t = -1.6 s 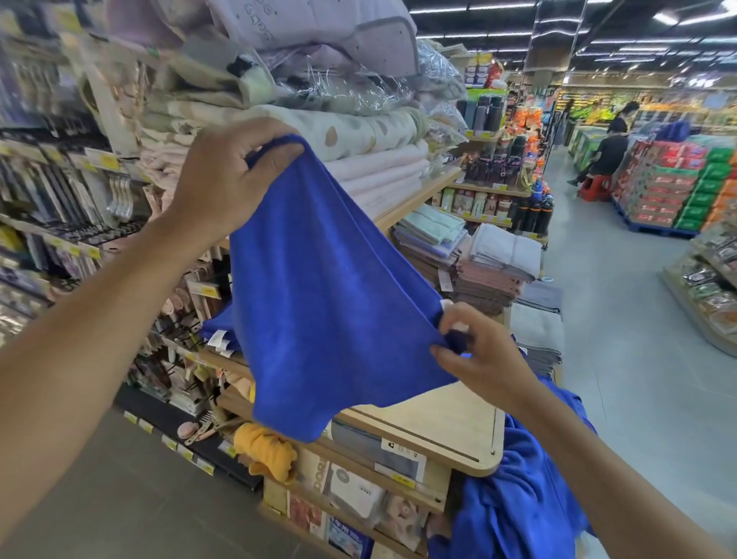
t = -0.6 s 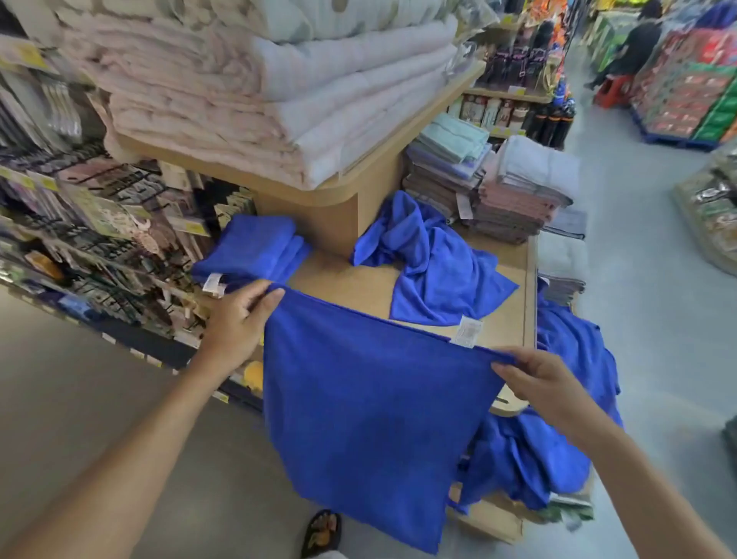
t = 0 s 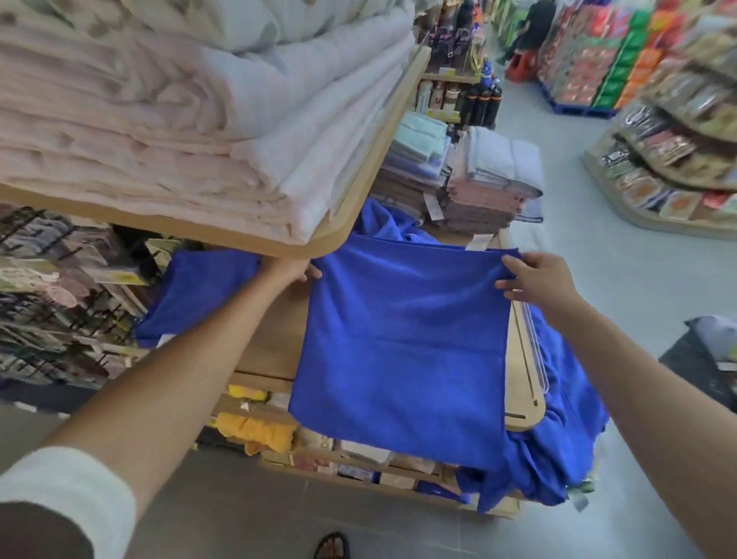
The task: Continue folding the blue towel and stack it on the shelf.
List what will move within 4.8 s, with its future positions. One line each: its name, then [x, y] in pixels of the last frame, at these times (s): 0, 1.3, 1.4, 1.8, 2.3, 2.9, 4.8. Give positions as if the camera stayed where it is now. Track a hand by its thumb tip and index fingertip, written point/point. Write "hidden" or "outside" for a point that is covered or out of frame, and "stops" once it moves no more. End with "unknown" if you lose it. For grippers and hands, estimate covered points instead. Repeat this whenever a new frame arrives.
blue towel with white tag: [409, 340] [400, 351] [400, 352] [397, 347] [396, 354] [407, 342] [410, 328]
left hand: [310, 255]/[314, 264] [317, 405]/[323, 416] [310, 407]/[319, 415] [271, 438]/[281, 430] [289, 422]/[289, 432] [351, 345]/[340, 313] [317, 246]/[306, 230]
right hand: [504, 258]/[503, 265] [432, 361]/[437, 341] [431, 361]/[437, 341] [432, 362]/[437, 342] [426, 372]/[436, 340] [427, 376]/[436, 342] [512, 262]/[511, 262]

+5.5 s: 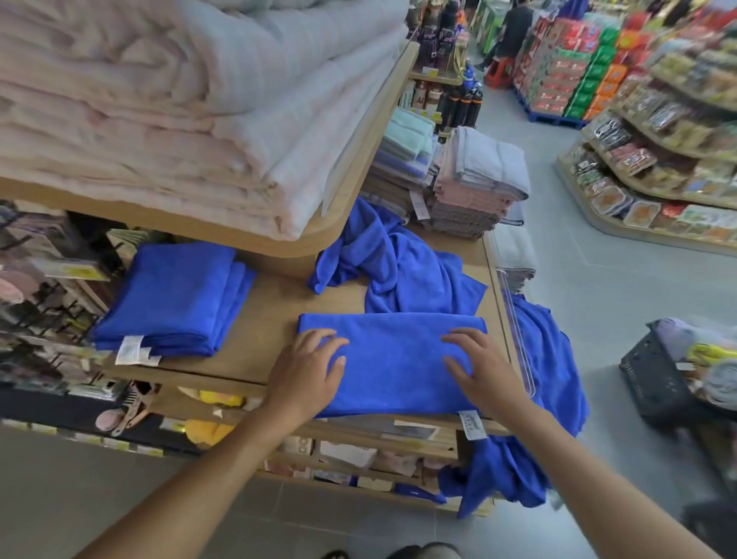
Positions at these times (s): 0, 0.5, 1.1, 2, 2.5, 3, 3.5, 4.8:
blue towel with white tag: [394, 363] [396, 365] [406, 357] [383, 347] [343, 360] [346, 347] [322, 329] [160, 284]
left hand: [342, 355]/[344, 339] [356, 363]/[353, 327] [398, 366]/[390, 326] [396, 363]/[391, 329] [278, 324]/[294, 317] [299, 356]/[312, 312] [294, 314]/[306, 310] [115, 316]/[112, 327]
right hand: [447, 360]/[444, 344] [434, 370]/[451, 340] [471, 368]/[485, 369] [426, 295]/[434, 288] [306, 317]/[312, 322] [362, 338]/[378, 345] [337, 324]/[337, 303] [202, 292]/[222, 287]

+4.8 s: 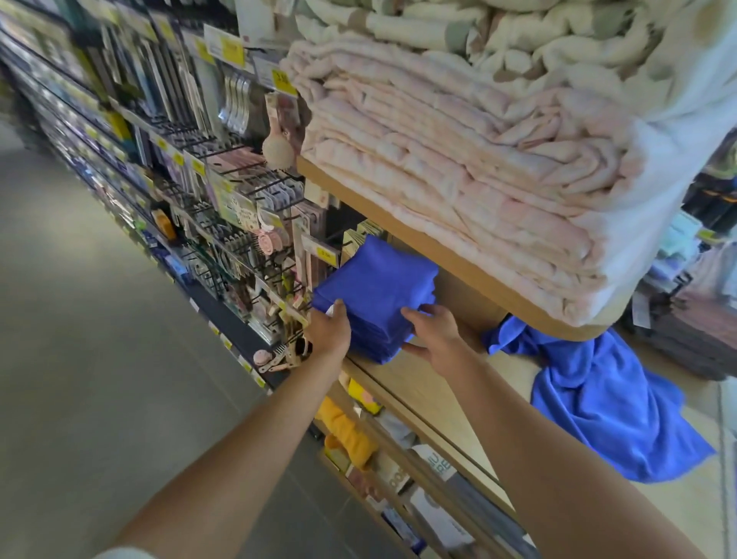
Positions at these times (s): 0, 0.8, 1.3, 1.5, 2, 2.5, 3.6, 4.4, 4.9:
blue towel with white tag: [374, 288] [392, 296] stops
blue towel with white tag: [610, 409] [630, 402] [635, 469] [612, 469] [616, 471] [629, 518] [676, 415] outside [707, 514]
blue towel: [524, 340] [524, 340] [524, 340] [544, 327] [571, 317] [561, 338] stops
left hand: [337, 299]/[326, 305] [460, 393]/[485, 393] [548, 401]/[536, 382] [560, 353]/[555, 362] [572, 350]/[572, 313] [596, 528]/[612, 477] [542, 372]/[546, 384] [633, 439]/[663, 449] [584, 404]/[594, 374]
right hand: [401, 308]/[413, 310] [552, 420]/[577, 408] [548, 477]/[549, 487] [580, 466]/[610, 437] [589, 475]/[610, 450] [598, 385]/[611, 369] outside outside outside

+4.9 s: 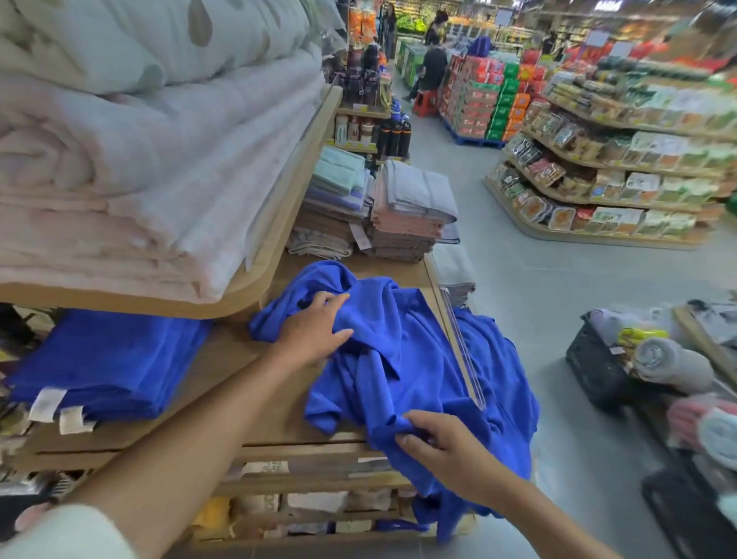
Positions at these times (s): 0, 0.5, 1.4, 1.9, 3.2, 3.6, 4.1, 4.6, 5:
blue towel with white tag: [397, 369] [405, 354] [486, 410] [435, 395] [417, 407] [409, 413] [402, 367] [396, 293] [437, 252]
left hand: [345, 333]/[343, 305] [359, 267]/[376, 251] [331, 263]/[331, 273] [346, 326]/[364, 318] [385, 300]/[403, 297] [393, 314]/[405, 308] [410, 221]/[413, 242] [519, 41]/[478, 98] outside/[505, 19]
right hand: [399, 435]/[422, 450] [410, 442]/[425, 455] [549, 386]/[507, 351] [490, 348]/[456, 370] [403, 314]/[397, 322] [396, 308]/[392, 304] [430, 292]/[433, 298] [486, 199]/[468, 219] [505, 260]/[494, 281]

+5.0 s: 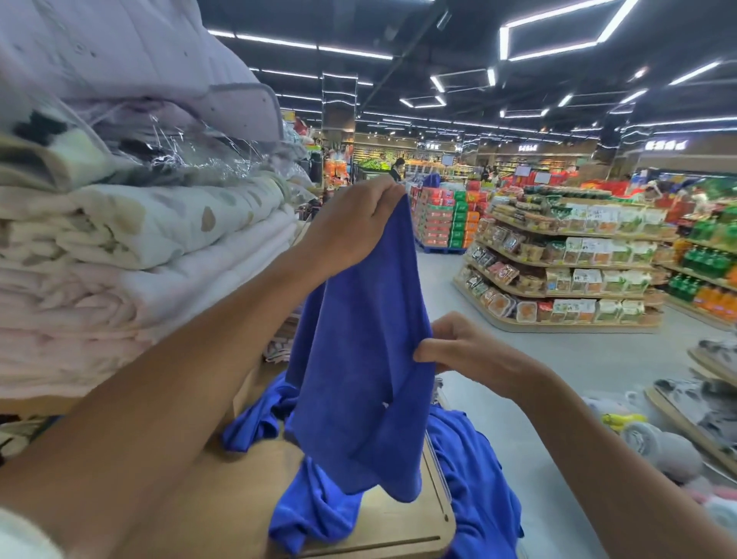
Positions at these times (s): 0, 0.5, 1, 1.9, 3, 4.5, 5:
blue towel with white tag: [363, 352] [380, 355] [370, 365] [424, 436] [377, 493] [319, 492] [314, 493]
left hand: [400, 185]/[386, 214] [423, 176]/[404, 206] [387, 182]/[369, 210] [332, 342]/[339, 330] [252, 419]/[270, 414] outside outside
right hand: [413, 354]/[405, 370] [440, 379]/[447, 391] [476, 410]/[482, 415] [541, 387]/[539, 366] [523, 426]/[501, 420] [363, 499]/[370, 470] [364, 499]/[370, 469]

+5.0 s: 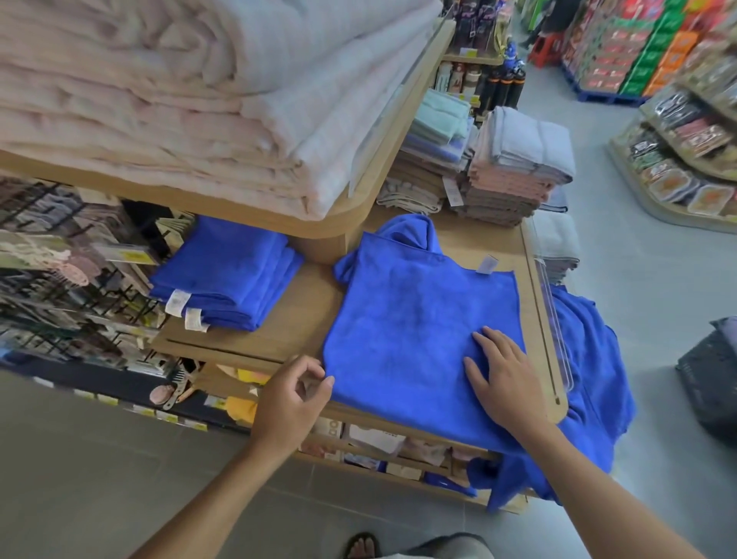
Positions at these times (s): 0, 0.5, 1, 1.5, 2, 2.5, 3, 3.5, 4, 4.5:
blue towel with white tag: [420, 340] [420, 342] [418, 338] [427, 348] [434, 335] [439, 326] [441, 350] [433, 363] [452, 369] [413, 381]
left hand: [330, 379]/[323, 382] [316, 403]/[308, 387] [307, 378]/[309, 369] [371, 244]/[378, 235] [383, 224]/[380, 222] [379, 218]/[380, 221] [343, 313]/[348, 303] [371, 313]/[376, 290] [335, 325]/[329, 317] [343, 322]/[340, 323]
right hand: [468, 358]/[479, 333] [468, 359]/[478, 334] [467, 360]/[475, 338] [500, 287]/[495, 267] [502, 270]/[509, 265] [527, 241]/[528, 242] [566, 355]/[567, 351] [508, 325]/[497, 305] [559, 372]/[564, 370] [497, 366]/[496, 349]

